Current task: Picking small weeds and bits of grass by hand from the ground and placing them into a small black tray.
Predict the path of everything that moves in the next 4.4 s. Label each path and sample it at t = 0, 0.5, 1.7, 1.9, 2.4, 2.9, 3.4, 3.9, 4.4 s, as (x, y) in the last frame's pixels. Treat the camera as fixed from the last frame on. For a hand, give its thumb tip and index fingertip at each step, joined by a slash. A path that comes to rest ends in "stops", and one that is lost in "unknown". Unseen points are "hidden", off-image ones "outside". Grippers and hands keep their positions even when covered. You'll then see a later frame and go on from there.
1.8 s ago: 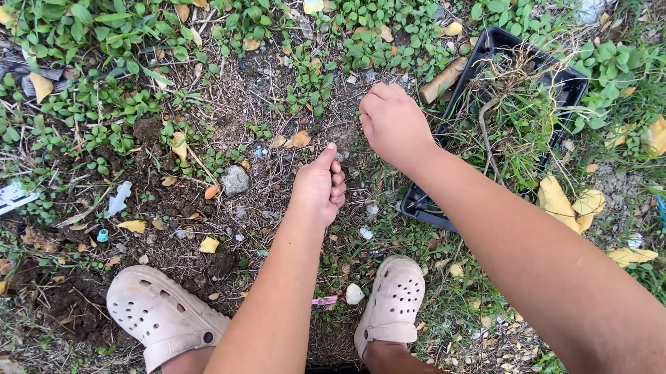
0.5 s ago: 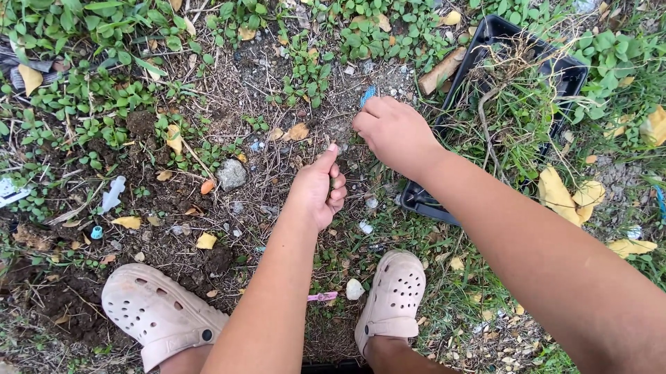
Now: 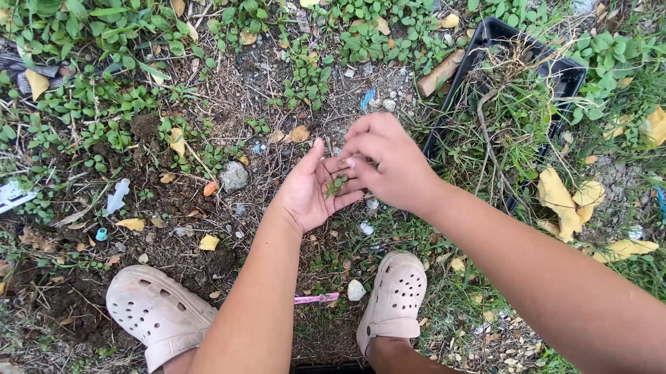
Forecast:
bunch of small weeds and grass: (335, 186) (321, 189) (328, 189) stops
left hand: (316, 138)/(357, 160) (330, 164)/(349, 159) (319, 150)/(349, 159) (321, 151)/(355, 164) (320, 149)/(355, 160) (317, 147)/(354, 158) (323, 151)/(333, 170) (322, 155)/(338, 172) (323, 154)/(341, 171)
right hand: (355, 158)/(352, 148) (365, 148)/(368, 136) (356, 191)/(347, 184) (370, 144)/(366, 137) (364, 147)/(363, 139) (368, 141)/(371, 137) (382, 146)/(380, 139) (374, 141)/(379, 130) (368, 141)/(380, 129)

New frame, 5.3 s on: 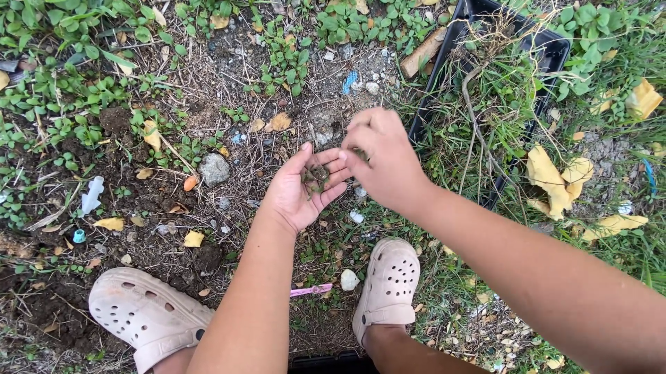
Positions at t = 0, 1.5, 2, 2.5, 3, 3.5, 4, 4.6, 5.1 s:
bunch of small weeds and grass: (314, 179) (313, 188) (312, 188) (318, 189) (314, 191) (314, 189) (318, 196) stops
left hand: (306, 141)/(337, 152) (313, 149)/(323, 169) (311, 148)/(322, 169) (315, 149)/(334, 163) (317, 152)/(326, 172) (318, 150)/(328, 172) (321, 153)/(335, 168) (337, 165)/(333, 185) (337, 166)/(334, 186)
right hand: (345, 158)/(346, 148) (367, 124)/(373, 125) (369, 114)/(375, 120) (340, 163)/(337, 157) (365, 138)/(368, 124) (364, 139)/(370, 130) (336, 204)/(336, 195) (367, 154)/(377, 129) (379, 152)/(381, 136)

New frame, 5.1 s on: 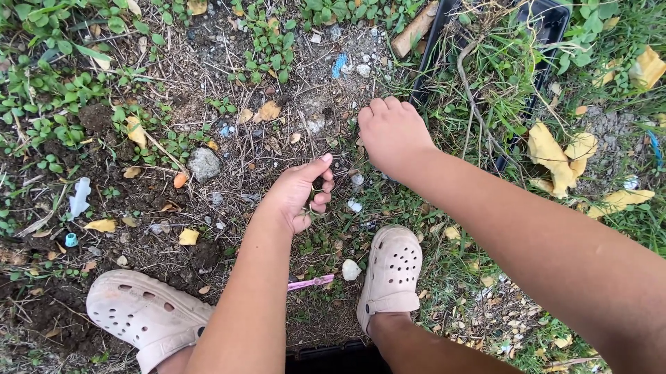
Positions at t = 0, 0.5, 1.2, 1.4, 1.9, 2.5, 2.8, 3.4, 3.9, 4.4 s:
right hand: (371, 139)/(373, 122) (360, 139)/(370, 136) (324, 195)/(330, 193) (340, 151)/(351, 150) (371, 132)/(368, 128) (371, 141)/(374, 124) (370, 141)/(374, 129) (366, 140)/(370, 126) (364, 145)/(370, 140) (344, 172)/(344, 168)

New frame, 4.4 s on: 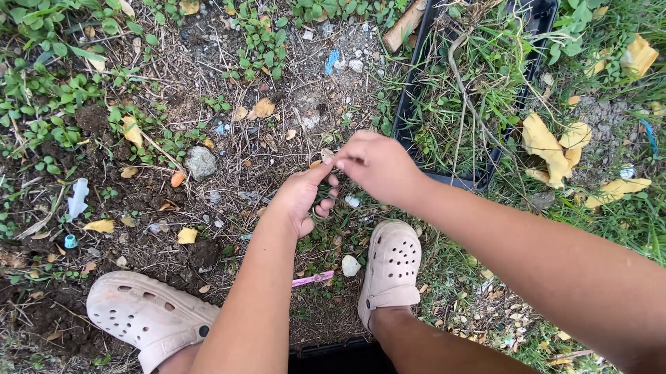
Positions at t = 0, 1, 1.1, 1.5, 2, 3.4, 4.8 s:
small black plastic tray: (472, 83) (472, 83) (472, 83) (472, 83) (472, 83) (472, 83) (480, 62)
bunch of small weeds and grass: (322, 191) (298, 191) (298, 191) (301, 197) (313, 204) hidden hidden
left hand: (331, 158)/(332, 181) (302, 151)/(308, 174) (302, 151)/(307, 175) (308, 157)/(313, 180) (315, 161)/(325, 189) (378, 104)/(377, 100) (307, 140)/(312, 132)
right hand: (341, 167)/(341, 163) (342, 142)/(355, 138) (344, 138)/(360, 135) (347, 159)/(355, 154) (431, 180)/(435, 183) (517, 123)/(523, 117) (433, 193)/(413, 178)

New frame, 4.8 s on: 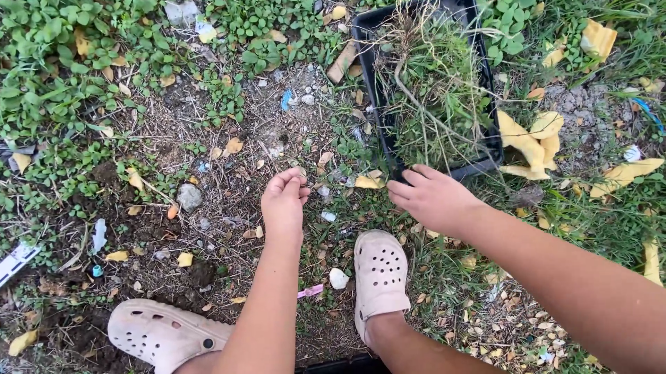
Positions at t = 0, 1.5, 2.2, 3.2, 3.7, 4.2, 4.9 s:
small black plastic tray: (429, 91) (410, 94) stops
bunch of dry leaf bits and weeds: hidden hidden (279, 174) (275, 192) (273, 196) (287, 198) (289, 199)
left hand: (297, 179)/(300, 171) (316, 182)/(313, 177) (283, 174)/(284, 175) (251, 176)/(273, 164) (247, 180)/(277, 167) (273, 175)/(284, 191) (271, 176)/(285, 192)
right hand: (414, 210)/(395, 198) (378, 198)/(367, 192) (345, 185)/(338, 180) (324, 180)/(321, 165) (330, 167)/(333, 161) (315, 155)/(313, 151) (324, 154)/(319, 148)

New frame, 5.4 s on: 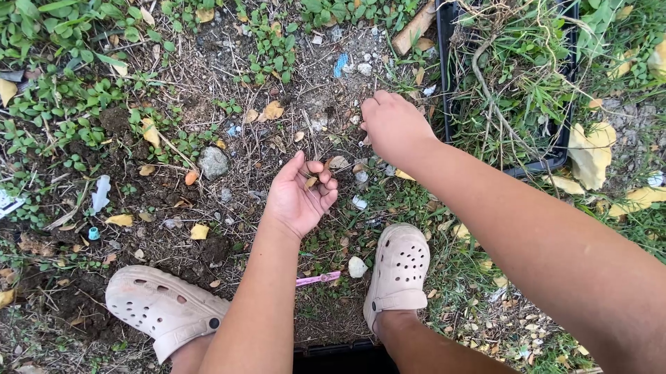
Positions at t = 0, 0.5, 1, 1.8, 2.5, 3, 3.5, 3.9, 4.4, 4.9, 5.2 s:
bunch of dry leaf bits and weeds: (313, 180) (317, 179) (322, 178) hidden hidden (345, 203) hidden hidden hidden hidden hidden
left hand: (298, 151)/(315, 170) (304, 149)/(323, 167) (317, 148)/(336, 157) (316, 161)/(312, 192) (328, 165)/(326, 192) (340, 163)/(344, 191) (344, 164)/(358, 167) (325, 115)/(332, 146) (366, 120)/(351, 179) unknown
right hand: (366, 130)/(374, 117) (374, 122)/(379, 121) (331, 199)/(335, 191) (375, 178)/(363, 166) (365, 164)/(363, 158) (368, 158)/(372, 151) (354, 206)/(351, 194) (358, 167)/(354, 158) (488, 240)/(469, 210) unknown

